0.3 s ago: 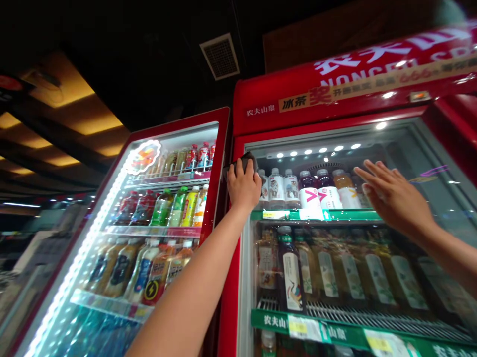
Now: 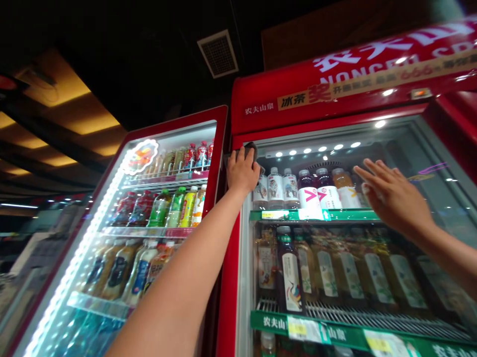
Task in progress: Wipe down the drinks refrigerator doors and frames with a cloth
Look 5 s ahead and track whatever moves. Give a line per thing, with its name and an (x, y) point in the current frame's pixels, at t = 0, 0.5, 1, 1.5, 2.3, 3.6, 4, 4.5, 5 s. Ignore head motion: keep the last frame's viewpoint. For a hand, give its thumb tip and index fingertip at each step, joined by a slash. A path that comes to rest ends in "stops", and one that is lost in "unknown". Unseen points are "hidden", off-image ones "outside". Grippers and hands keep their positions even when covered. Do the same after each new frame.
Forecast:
dark cleaning cloth: (243, 159) (245, 188) (283, 179) (308, 161) (294, 162) (390, 143) (425, 159) (441, 153) (423, 167)
left hand: (255, 165)/(251, 151) (258, 195)/(256, 177) (291, 192)/(297, 175) (318, 178)/(324, 162) (316, 175)/(315, 156) (423, 149)/(417, 129) (466, 175)/(466, 150) (476, 169)/(471, 148) (448, 183)/(447, 159)
right hand: (363, 185)/(354, 169) (364, 185)/(355, 169) (365, 185)/(352, 165) (364, 183)/(353, 164) (408, 193)/(385, 176) outside outside outside outside

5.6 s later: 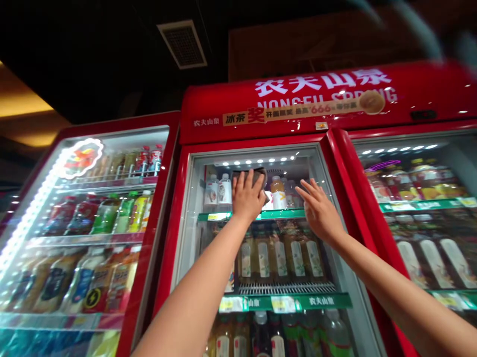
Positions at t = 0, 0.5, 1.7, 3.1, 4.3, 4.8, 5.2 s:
dark cleaning cloth: (250, 181) (218, 190) (182, 213) (187, 215) (236, 228) (238, 213) (243, 205)
left hand: (265, 194)/(266, 178) (237, 200)/(235, 183) (201, 222)/(197, 204) (202, 226)/(204, 209) (248, 248)/(255, 230) (253, 225)/(253, 206) (260, 220)/(262, 202)
right hand: (308, 203)/(294, 187) (267, 213)/(258, 196) (265, 219)/(256, 203) (266, 219)/(259, 205) (266, 215)/(258, 200) (278, 218)/(265, 207) (314, 232)/(296, 225)

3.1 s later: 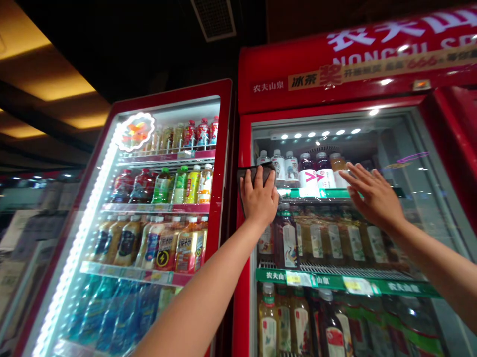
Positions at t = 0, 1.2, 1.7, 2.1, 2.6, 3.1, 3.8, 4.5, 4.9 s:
dark cleaning cloth: (256, 180) (315, 196) (316, 180) (322, 171) (354, 185) (434, 206) (429, 189) (452, 221) outside
left hand: (274, 192)/(275, 175) (330, 216)/(341, 198) (335, 193)/(335, 173) (343, 188)/(345, 169) (371, 209)/(384, 189) (427, 201)/(412, 174) (372, 219)/(382, 196) (375, 220)/(389, 192) (376, 221)/(385, 192)
right hand: (349, 187)/(338, 172) (349, 184)/(338, 167) (368, 186)/(349, 175) (421, 203)/(394, 195) (468, 218)/(433, 208) (467, 193)/(433, 175) (411, 207)/(400, 180) (439, 228)/(420, 207) (472, 204)/(451, 185)

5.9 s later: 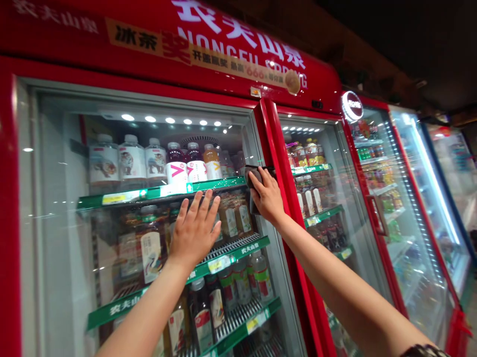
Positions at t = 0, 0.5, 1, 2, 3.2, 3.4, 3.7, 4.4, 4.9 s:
dark cleaning cloth: (260, 182) (260, 188) (257, 193) (232, 210) (192, 257) (193, 223) (179, 257) (149, 236) (109, 227)
left hand: (221, 223)/(221, 198) (221, 223)/(221, 198) (221, 225)/(220, 199) (149, 277)/(150, 247) (141, 284)/(128, 255) (142, 284)/(130, 255) (112, 318)/(106, 284) outside/(71, 323) outside/(70, 329)
right hand: (256, 193)/(251, 177) (252, 200)/(254, 181) (248, 205)/(248, 187) (221, 223)/(220, 202) (188, 260)/(165, 255) (184, 229)/(171, 215) (175, 266)/(153, 261) (139, 259)/(115, 252) (104, 250)/(69, 244)

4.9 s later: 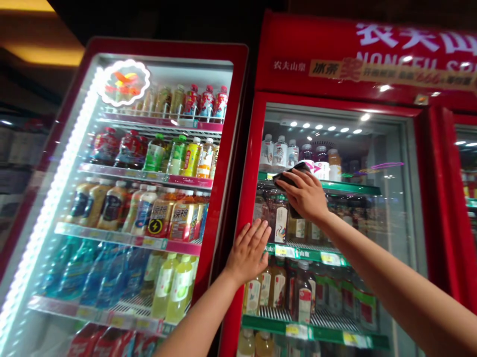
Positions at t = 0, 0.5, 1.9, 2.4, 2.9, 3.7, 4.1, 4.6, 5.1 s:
dark cleaning cloth: (294, 182) (281, 170) (254, 226) (271, 199) (271, 218) (332, 209) (342, 202) (359, 210) (381, 218)
left hand: (267, 252)/(271, 229) (266, 253)/(270, 230) (246, 284)/(246, 259) (246, 268)/(247, 242) (258, 249)/(257, 223) (276, 232)/(279, 206) (294, 231)/(298, 207) (321, 231)/(329, 206) (326, 237)/(337, 216)
right hand: (287, 195)/(275, 185) (276, 184)/(264, 175) (252, 252)/(237, 244) (263, 218)/(254, 205) (267, 237)/(255, 225) (315, 217)/(307, 199) (330, 214)/(322, 196) (347, 218)/(340, 199) (368, 223)/(365, 203)

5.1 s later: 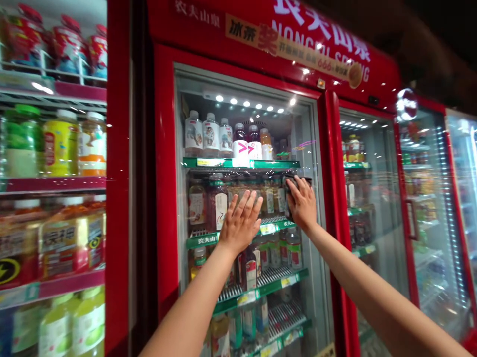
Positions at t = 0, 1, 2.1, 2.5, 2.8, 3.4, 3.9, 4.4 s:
dark cleaning cloth: (297, 192) (318, 187) (334, 203) (328, 181) (334, 213) (322, 219) (318, 212) (315, 212)
left hand: (258, 220)/(265, 199) (267, 230)/(276, 211) (268, 229)/(280, 209) (267, 229)/(279, 209) (267, 228)/(280, 209) (267, 229)/(281, 209) (266, 229)/(281, 210) (264, 231)/(277, 212)
right hand: (290, 198)/(286, 182) (311, 189)/(310, 176) (331, 209)/(321, 199) (326, 188)/(317, 176) (333, 217)/(322, 204) (312, 226)/(316, 210) (309, 220)/(311, 205) (306, 221)/(303, 207)

